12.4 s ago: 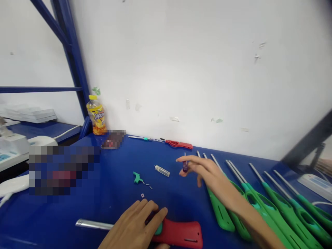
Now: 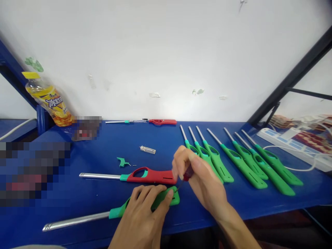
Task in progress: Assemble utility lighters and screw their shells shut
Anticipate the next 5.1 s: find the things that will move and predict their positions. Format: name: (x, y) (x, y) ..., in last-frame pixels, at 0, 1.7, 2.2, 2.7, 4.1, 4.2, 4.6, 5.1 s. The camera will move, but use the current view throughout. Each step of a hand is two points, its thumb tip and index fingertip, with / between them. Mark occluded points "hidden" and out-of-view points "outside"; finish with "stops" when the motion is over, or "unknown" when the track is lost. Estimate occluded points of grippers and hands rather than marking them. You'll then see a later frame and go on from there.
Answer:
purple-handled screwdriver: (186, 175) (183, 176) (184, 173) (194, 174) (182, 168) (181, 167) (185, 180) (185, 179)
green utility lighter: (153, 201) (141, 196) (158, 197) stops
left hand: (158, 204)/(174, 190) (175, 202)/(185, 216) (157, 194)/(163, 187) (157, 198)/(158, 202) (155, 203)/(158, 198) (155, 201)/(158, 196) (157, 201)/(160, 198) (159, 196)/(161, 196)
right hand: (191, 154)/(182, 178) (183, 166)/(187, 165) (187, 168)/(178, 165) (174, 180)/(182, 187) (185, 161)/(170, 154) (182, 161)/(171, 157) (180, 182)/(177, 176) (178, 191)/(168, 183)

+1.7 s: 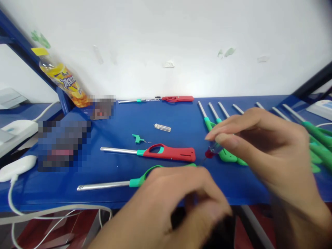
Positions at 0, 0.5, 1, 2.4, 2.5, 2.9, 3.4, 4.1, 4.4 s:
purple-handled screwdriver: (212, 150) (214, 147) (228, 148) (209, 142) (207, 141) (213, 156) (215, 154) (217, 150) (213, 149)
green utility lighter: (158, 170) (176, 172) stops
left hand: (201, 179)/(212, 194) (175, 170)/(181, 164) (175, 174)/(175, 177) (172, 177)/(175, 173) (172, 176)/(175, 171) (174, 176)/(176, 174) (176, 172)/(178, 172) (172, 177)/(178, 171) (172, 177)/(176, 175)
right hand: (212, 138)/(218, 137) (218, 141)/(205, 137) (200, 154)/(210, 163) (213, 134)/(193, 125) (208, 135)/(193, 129) (206, 158)/(203, 150) (205, 167)/(193, 157) (217, 154)/(202, 148) (209, 155)/(207, 147)

